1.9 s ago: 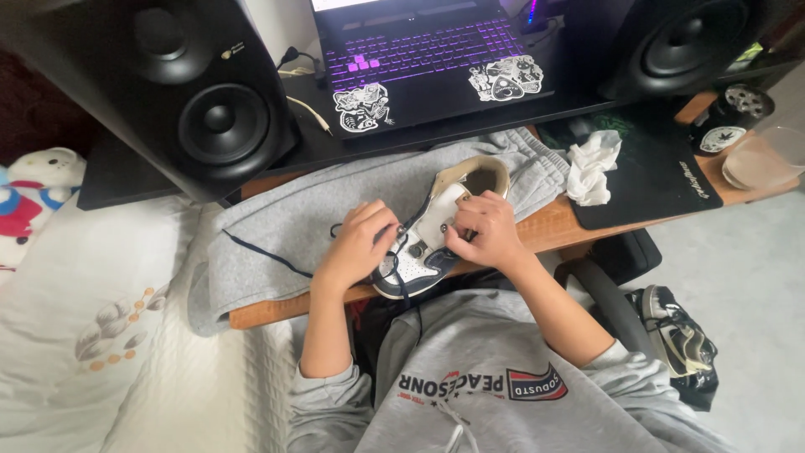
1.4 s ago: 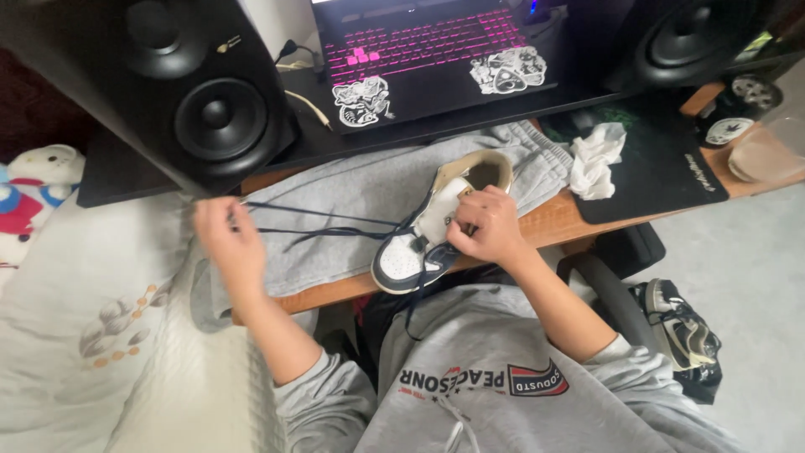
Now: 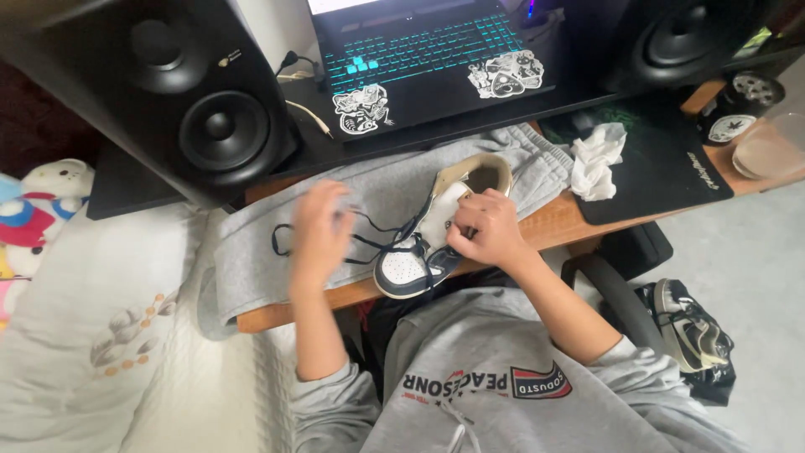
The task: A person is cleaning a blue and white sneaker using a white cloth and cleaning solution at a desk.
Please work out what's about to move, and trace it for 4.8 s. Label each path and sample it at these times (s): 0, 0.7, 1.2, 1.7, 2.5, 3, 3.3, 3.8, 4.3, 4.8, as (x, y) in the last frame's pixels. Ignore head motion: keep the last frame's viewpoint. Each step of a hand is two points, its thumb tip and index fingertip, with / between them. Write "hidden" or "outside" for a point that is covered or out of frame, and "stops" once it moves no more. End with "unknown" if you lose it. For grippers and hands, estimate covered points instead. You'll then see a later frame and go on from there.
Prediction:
blue and white sneaker: (440, 226) (437, 227) (438, 228) (438, 227) (437, 227) (448, 221) (445, 219) (434, 208) (429, 206) (437, 201)
dark blue shoelace: (352, 239) (328, 240) (312, 234) (306, 234) (299, 225) (287, 233) stops
white cloth: (597, 161) (597, 161) (597, 161) (597, 161) (597, 161) (596, 153) (601, 169) (499, 174) (477, 168) (416, 222)
left hand: (348, 211)/(350, 199) (295, 203)/(298, 208) (399, 223)/(395, 234) (379, 245)/(379, 215) (322, 241)/(286, 193) (419, 301)/(412, 212) (415, 301)/(405, 211) (403, 283)/(390, 199) stops
right hand: (447, 223)/(470, 237) (446, 223)/(467, 238) (448, 224)/(469, 238) (448, 223)/(468, 236) (442, 223)/(464, 233) (582, 185)/(593, 164) (605, 172)/(611, 175) (488, 178)/(513, 167) (483, 195)/(474, 171) (416, 255)/(404, 250)

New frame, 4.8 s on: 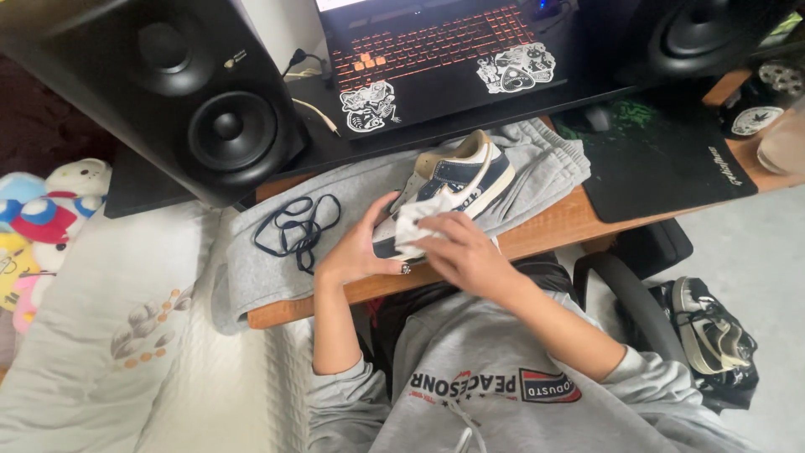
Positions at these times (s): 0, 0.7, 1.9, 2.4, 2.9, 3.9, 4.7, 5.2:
blue and white sneaker: (448, 198) (440, 203) (445, 206) (453, 207) (455, 222) (470, 225) stops
white cloth: (425, 219) (472, 165) (486, 175) (414, 222) (508, 170) (493, 182) (460, 230) (458, 190)
left hand: (412, 275)/(403, 192) (412, 278)/(401, 194) (420, 281)/(401, 196) (415, 291)/(400, 203) (429, 300)/(421, 213) (488, 320)/(462, 248) (452, 253)/(446, 221) (440, 238)/(438, 220)
right hand: (426, 252)/(414, 247) (481, 193)/(469, 176) (482, 208)/(477, 193) (440, 248)/(425, 246) (533, 186)/(559, 172) (496, 175)/(491, 193) (475, 259)/(457, 245) (468, 223)/(452, 222)

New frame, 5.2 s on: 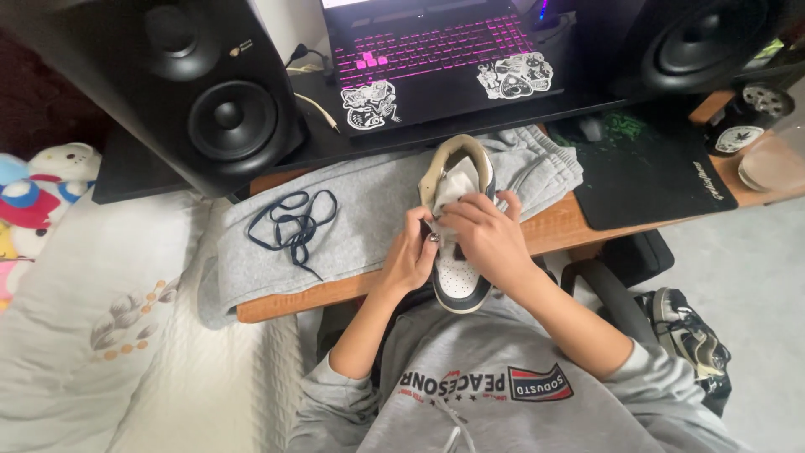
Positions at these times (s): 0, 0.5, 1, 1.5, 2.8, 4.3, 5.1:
white cloth: (455, 191) (457, 226) (528, 238) (479, 239) (475, 211) (482, 204) (459, 190)
left hand: (434, 239)/(432, 221) (441, 238)/(438, 219) (467, 210)/(470, 181) (472, 210)/(459, 174) (459, 200)/(445, 195) (443, 196)/(437, 194) (443, 182)/(442, 185)
right hand: (462, 225)/(447, 223) (465, 271)/(466, 265) (541, 233)/(551, 215) (480, 247)/(470, 202) (483, 210)/(486, 190) (483, 205)/(490, 187) (468, 204)/(454, 193)

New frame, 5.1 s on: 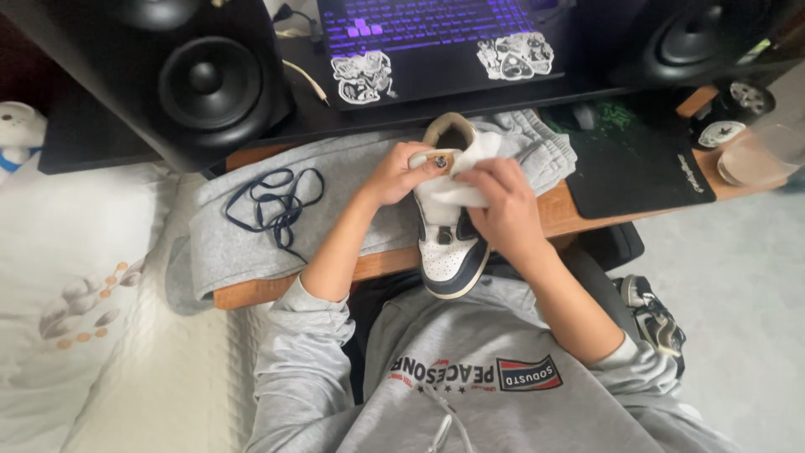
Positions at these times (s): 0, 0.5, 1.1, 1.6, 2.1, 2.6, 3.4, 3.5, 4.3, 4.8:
white cloth: (465, 176) (466, 180) (490, 196) (444, 187) (442, 153) (440, 208) (442, 140) (446, 137) (457, 161) (461, 155)
left hand: (444, 166)/(442, 170) (448, 162)/(444, 170) (445, 163)/(441, 163) (442, 164)/(444, 169) (432, 159)/(437, 170) (435, 158)/(438, 170) (428, 157)/(437, 160) (425, 161)/(432, 164) (433, 154)/(435, 173) (436, 155)/(441, 161)
right hand: (474, 191)/(461, 179) (472, 200)/(461, 192) (500, 210)/(484, 193) (460, 212)/(444, 174) (461, 198)/(442, 186) (454, 224)/(433, 223) (451, 177)/(435, 178) (455, 172)/(435, 173) (462, 195)/(446, 197) (465, 188)/(447, 193)

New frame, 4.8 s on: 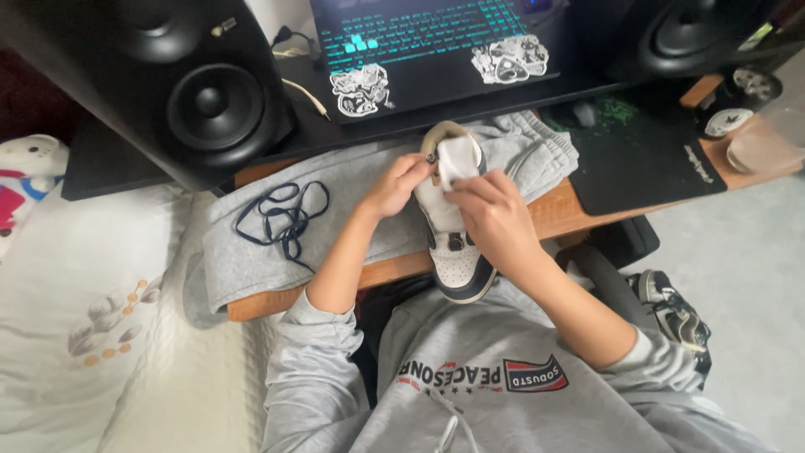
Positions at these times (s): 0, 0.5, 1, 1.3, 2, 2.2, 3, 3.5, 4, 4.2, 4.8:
white cloth: (458, 162) (479, 153) (485, 155) (478, 171) (453, 197) (472, 161) (474, 171) (473, 169) (473, 167) (472, 180) (460, 204)
right hand: (464, 194)/(447, 200) (467, 188)/(458, 181) (469, 186)/(463, 181) (479, 211)/(469, 207) (453, 216)/(444, 214) (457, 188)/(451, 184) (458, 193)/(456, 187) (456, 192)/(456, 186) (456, 187)/(456, 184) (457, 211)/(453, 211) (452, 227)/(449, 227)

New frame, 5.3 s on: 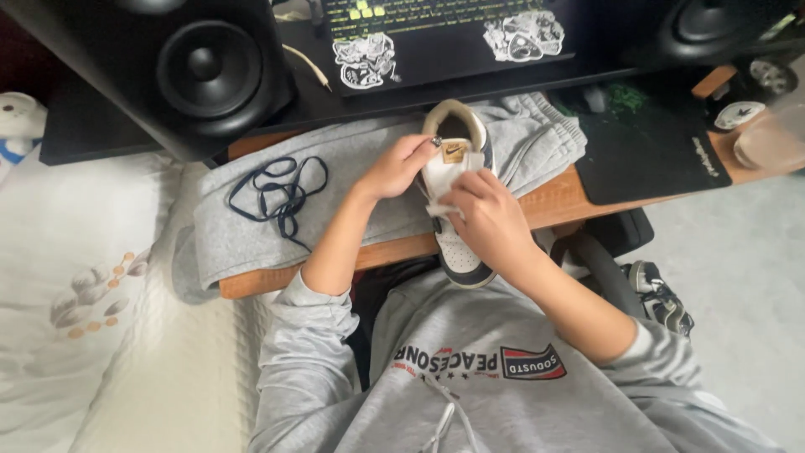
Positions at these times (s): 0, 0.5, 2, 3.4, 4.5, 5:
white cloth: (460, 184) (453, 179) (492, 192) (508, 156) (513, 191) (470, 205)
left hand: (434, 145)/(445, 149) (435, 148)/(445, 150) (476, 176)/(485, 150) (477, 178)/(480, 155) (476, 142)/(475, 152) (474, 142)/(486, 126)
right hand: (451, 210)/(448, 204) (444, 196)/(446, 193) (486, 211)/(488, 203) (499, 181)/(502, 172) (514, 190)/(520, 181) (470, 235)/(462, 222)

